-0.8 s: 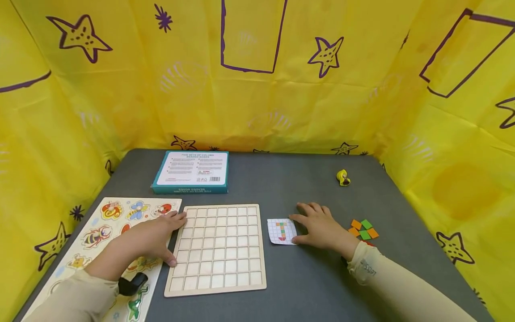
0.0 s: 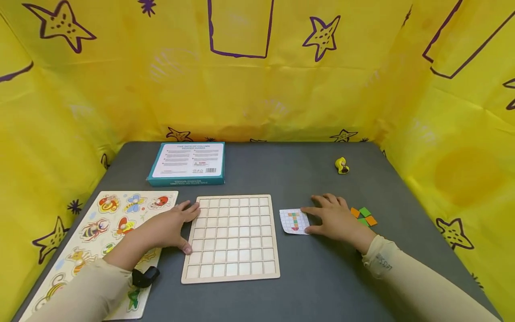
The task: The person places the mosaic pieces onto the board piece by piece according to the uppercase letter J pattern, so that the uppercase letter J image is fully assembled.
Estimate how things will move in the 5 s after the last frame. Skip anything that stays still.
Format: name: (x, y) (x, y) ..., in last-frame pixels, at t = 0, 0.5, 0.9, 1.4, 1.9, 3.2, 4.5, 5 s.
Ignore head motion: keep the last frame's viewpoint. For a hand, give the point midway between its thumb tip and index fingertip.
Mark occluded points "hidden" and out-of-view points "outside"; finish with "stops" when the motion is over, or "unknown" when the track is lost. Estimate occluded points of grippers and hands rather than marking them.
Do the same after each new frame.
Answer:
wooden grid board: (232, 237) (260, 235) (267, 233) stops
letter J pattern card: (295, 222) (320, 221) stops
orange square tile: (371, 220) (371, 220) (371, 220) (371, 220) (371, 220) (370, 222) (263, 203) (257, 206)
left hand: (194, 229) (222, 227) (228, 226) stops
right hand: (301, 221) (326, 221) (326, 220) (327, 220) (362, 194) (372, 226) (264, 206) (260, 209)

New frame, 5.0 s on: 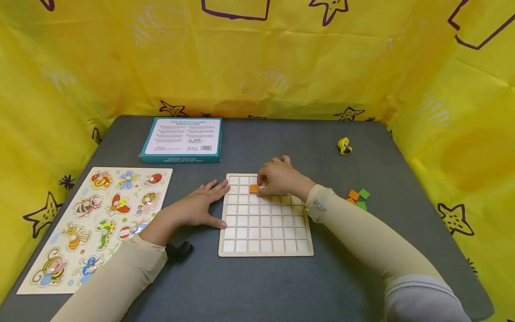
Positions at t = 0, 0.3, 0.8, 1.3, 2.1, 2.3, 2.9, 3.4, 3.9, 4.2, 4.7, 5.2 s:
orange square tile: (353, 194) (353, 194) (353, 194) (353, 194) (355, 191) (350, 187) (282, 185) (275, 188) stops
right hand: (256, 192) (259, 191) (344, 187) (357, 196) (358, 195) (352, 191) (284, 188) (276, 191) (273, 191) (272, 191) (276, 188) (355, 184)

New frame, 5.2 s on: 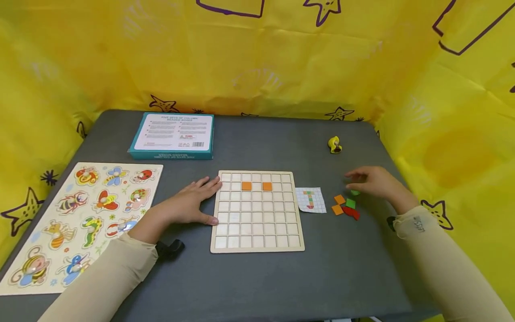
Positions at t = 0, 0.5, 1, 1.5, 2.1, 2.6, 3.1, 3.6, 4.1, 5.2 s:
green square tile: (354, 191) (354, 190) (339, 185) (267, 182) (256, 185) stops
orange square tile: (340, 199) (340, 199) (340, 199) (340, 199) (340, 199) (340, 199) (340, 199) (340, 198) (336, 194) (257, 194)
right hand: (345, 182) (357, 191) (341, 188) (271, 185) (258, 188) (263, 182) (328, 189) (340, 199) (340, 197) (261, 195)

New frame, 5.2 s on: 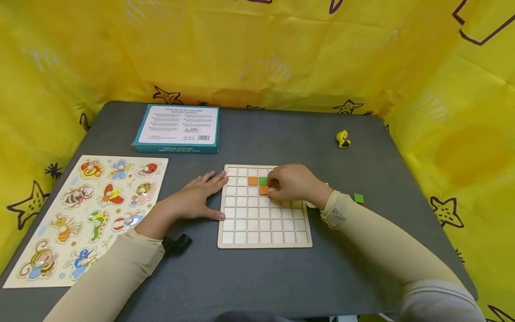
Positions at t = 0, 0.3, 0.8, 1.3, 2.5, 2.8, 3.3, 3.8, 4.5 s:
green square tile: (359, 198) (359, 198) (359, 198) (359, 198) (357, 194) (351, 189) (283, 197) (266, 200) (264, 200)
right hand: (268, 191) (268, 193) (271, 189) (337, 184) (361, 198) (355, 195) (288, 199) (269, 202) (277, 200)

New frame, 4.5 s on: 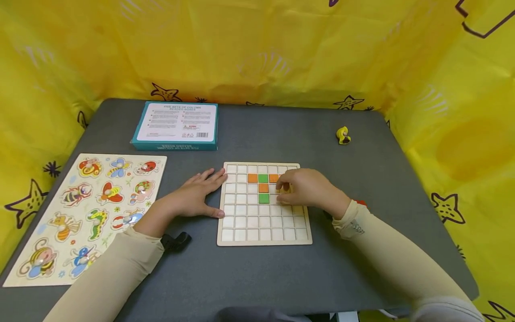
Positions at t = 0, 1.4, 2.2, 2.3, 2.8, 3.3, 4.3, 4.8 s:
orange square tile: hidden (344, 198) (279, 205) (272, 207) (265, 209) stops
right hand: (276, 198) (348, 203) (285, 206) (278, 208) (271, 211) (268, 211) (352, 207) (355, 206)

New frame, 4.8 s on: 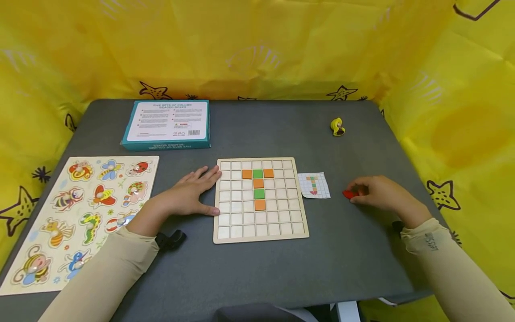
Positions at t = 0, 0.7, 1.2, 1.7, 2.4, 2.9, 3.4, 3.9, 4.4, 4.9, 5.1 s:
red quarter-circle tile: (348, 193) (346, 192) (345, 191) (343, 191) (261, 215) stops
red quarter-circle tile: (357, 197) (357, 197) (357, 197) (357, 197) (357, 197) (357, 197) (357, 197) (357, 195) (349, 190) (329, 187) (290, 196)
right hand: (350, 198) (347, 195) (344, 195) (342, 196) (262, 217) (259, 221) (266, 216) (360, 197) (350, 192) (330, 193) (292, 202)

